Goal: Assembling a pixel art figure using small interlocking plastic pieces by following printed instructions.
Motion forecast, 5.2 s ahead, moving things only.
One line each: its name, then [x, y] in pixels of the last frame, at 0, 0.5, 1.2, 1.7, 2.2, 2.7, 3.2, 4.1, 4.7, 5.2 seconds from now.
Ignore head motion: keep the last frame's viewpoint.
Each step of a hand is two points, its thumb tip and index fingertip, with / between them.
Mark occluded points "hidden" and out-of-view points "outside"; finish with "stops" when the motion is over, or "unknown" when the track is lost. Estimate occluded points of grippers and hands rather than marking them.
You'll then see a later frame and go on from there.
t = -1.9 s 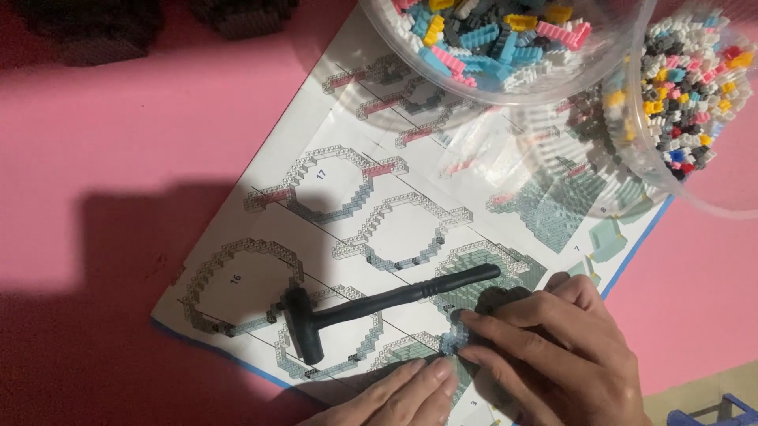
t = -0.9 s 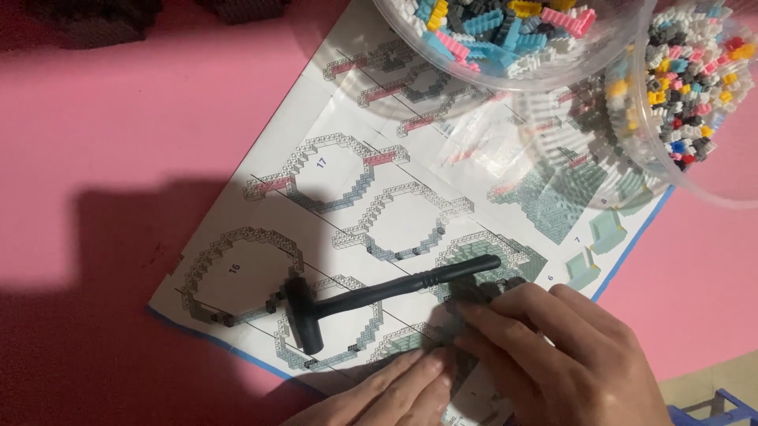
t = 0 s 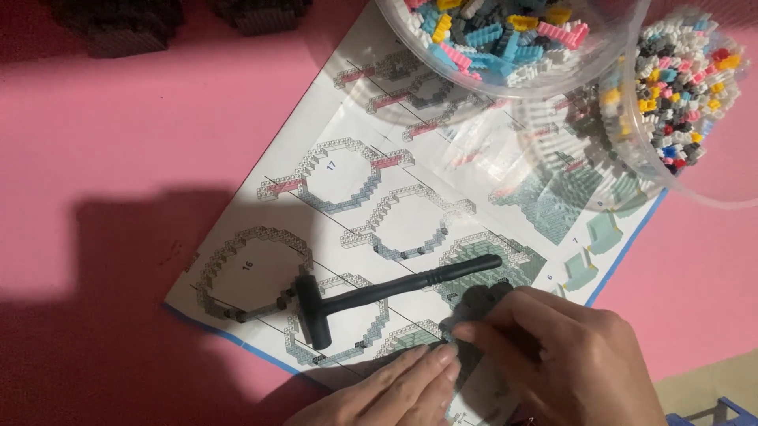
blue and black brick strip assembly: [451, 338] [456, 346] [446, 341] [451, 339] [441, 313] [429, 313] [428, 315] [414, 325] [424, 331] [424, 337]
left hand: [455, 418]/[455, 372] [449, 417]/[455, 371] [455, 425]/[468, 396] [442, 408]/[468, 362] [441, 377]/[462, 347] [450, 368]/[462, 341] [440, 404]/[456, 356] outside/[393, 308] [423, 389]/[403, 330] [412, 350]/[385, 330]
right hand: [461, 333]/[496, 344] [500, 391]/[474, 341] [478, 376]/[470, 392] [491, 347]/[499, 331] [484, 330]/[488, 308] [475, 323]/[477, 301] [500, 342]/[495, 313] [456, 360]/[439, 327] [475, 329]/[477, 305] [479, 327]/[474, 310]

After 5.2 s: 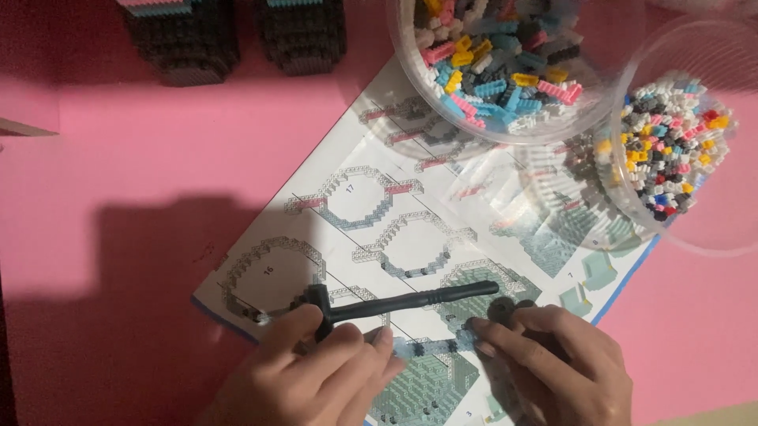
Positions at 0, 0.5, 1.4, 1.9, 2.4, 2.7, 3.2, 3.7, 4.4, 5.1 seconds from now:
left hand: [414, 358]/[392, 337] [389, 340]/[388, 338] [377, 341]/[384, 337] [417, 387]/[449, 362] [419, 357]/[461, 338] [426, 348]/[459, 334] [436, 339]/[445, 337] [422, 359]/[453, 334] [459, 418]/[449, 335] [451, 400]/[447, 328]
right hand: [479, 344]/[475, 327] [483, 339]/[482, 329] [483, 337]/[480, 320] [475, 341]/[472, 330] [474, 335]/[475, 327] [476, 330]/[473, 322] [502, 348]/[496, 325] [728, 145]/[723, 143] [732, 116]/[746, 104] [695, 89]/[704, 87]

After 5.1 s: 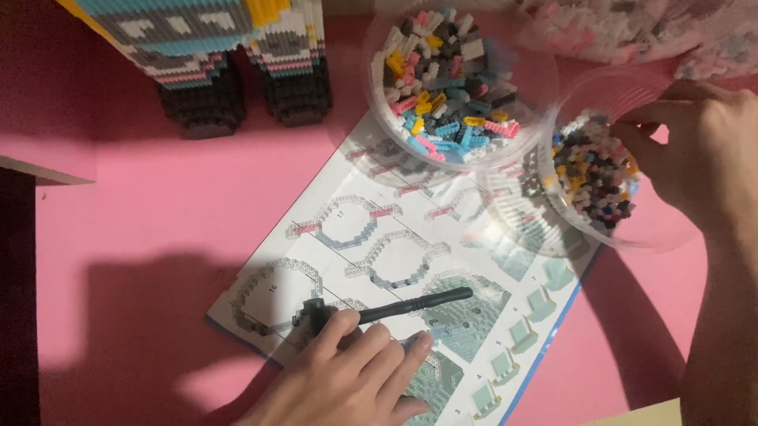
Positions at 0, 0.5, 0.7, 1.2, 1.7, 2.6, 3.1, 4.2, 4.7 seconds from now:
blue and black brick strip assembly: [407, 343] [403, 341] [416, 344] [418, 347] [419, 350] [414, 354] [419, 364] [427, 357] [432, 368]
tiny light blue brick: hidden hidden hidden hidden [627, 138] [532, 261] [468, 345] [467, 371] [461, 398]
left hand: [434, 402]/[424, 335] [431, 378]/[418, 337] [419, 358]/[407, 333] [388, 350]/[407, 340] [382, 360]/[407, 341] [383, 362]/[404, 344] [395, 379]/[412, 354] [420, 396]/[436, 374] [423, 418]/[452, 390]
right hand: [615, 122]/[622, 120] [624, 126]/[619, 133] [630, 120]/[632, 132] [625, 132]/[628, 139] [630, 134]/[639, 134] [512, 378]/[511, 354] [471, 351]/[468, 337] [483, 383]/[472, 358] [495, 404]/[467, 392]

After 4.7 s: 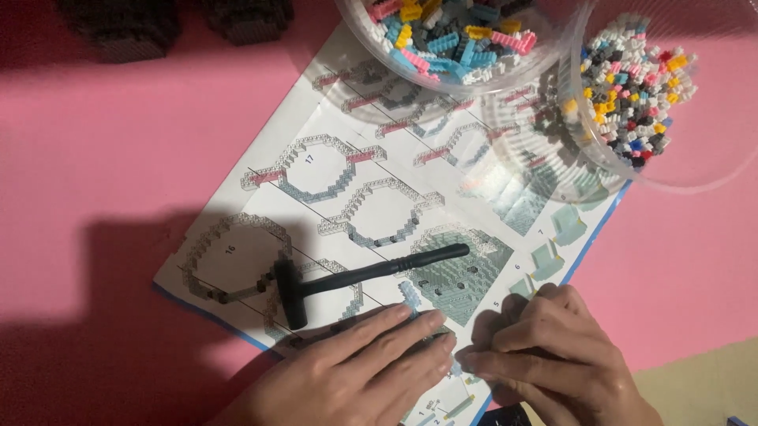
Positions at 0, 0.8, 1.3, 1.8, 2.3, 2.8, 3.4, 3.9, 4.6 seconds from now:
blue and black brick strip assembly: [426, 331] [427, 330] [427, 331] [428, 331] [427, 332] [425, 334] [425, 332] [441, 340] [432, 317]
left hand: [416, 386]/[449, 354] [420, 396]/[451, 354] [422, 400]/[452, 355] [426, 403]/[453, 354] [428, 413]/[452, 355] [425, 409]/[451, 358] [417, 396]/[447, 351] [395, 369]/[430, 343] [413, 329]/[429, 317]
right hand: [498, 371]/[466, 358] [494, 373]/[455, 361] [483, 373]/[456, 361] [478, 361]/[459, 358] [468, 355]/[462, 363] [459, 390]/[471, 357] [470, 374]/[483, 360] [450, 343]/[459, 325] [563, 170]/[567, 161]

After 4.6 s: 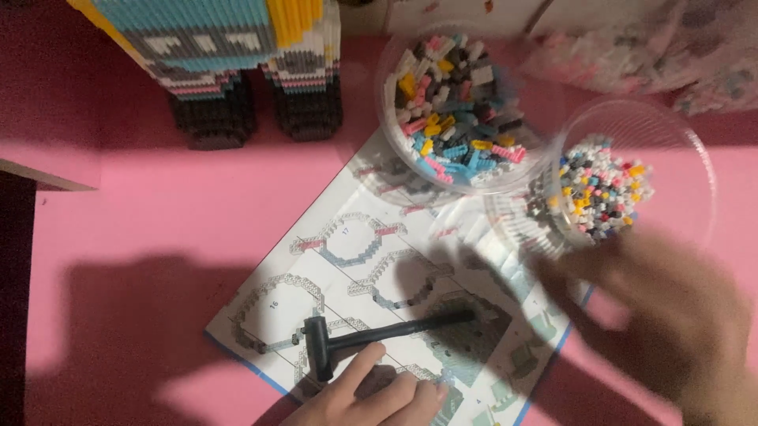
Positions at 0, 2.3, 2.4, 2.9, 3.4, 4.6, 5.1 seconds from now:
blue and black brick strip assembly: [441, 380] hidden hidden [423, 381] [419, 372] [416, 382] [415, 380]
long light blue brick: hidden [511, 84] [514, 84] [540, 343] [457, 379] [446, 370] [443, 370]
left hand: [424, 391]/[439, 380] [310, 337]/[330, 350] [309, 339]/[329, 354] [378, 368]/[378, 396] [405, 368]/[384, 401] [388, 380]/[372, 410] [379, 382]/[374, 408]
right hand: [547, 264]/[550, 257] [525, 89]/[522, 91] [530, 81]/[523, 89] [547, 325]/[574, 348] [453, 385]/[464, 377] [450, 385]/[447, 358] [444, 380]/[445, 360]

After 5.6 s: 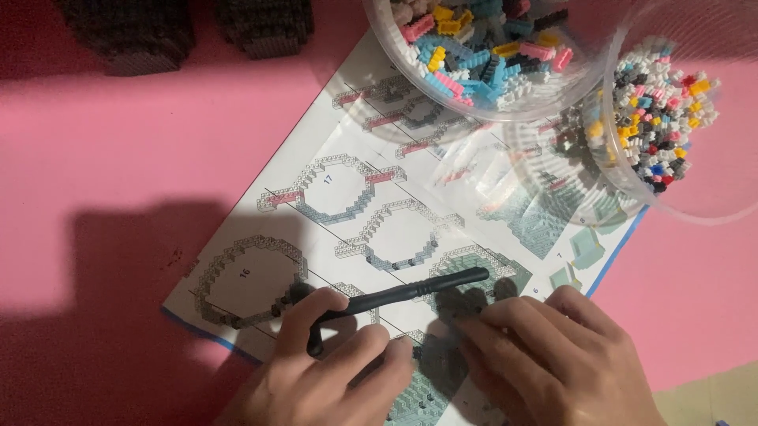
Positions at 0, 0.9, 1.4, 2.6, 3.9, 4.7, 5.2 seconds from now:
tiny dark gray brick: hidden hidden hidden hidden hidden [649, 88] [739, 125]
left hand: [373, 359]/[386, 361] [375, 357]/[385, 365] [374, 356]/[388, 365] [398, 337]/[393, 354] [371, 335]/[378, 378] [355, 340]/[375, 384] [347, 352]/[376, 383]
right hand: [460, 340]/[460, 324] [463, 345]/[462, 334] [457, 355]/[443, 344] [457, 324]/[451, 334] [706, 191]/[716, 174] [656, 96]/[663, 85] [740, 124]/[736, 106]

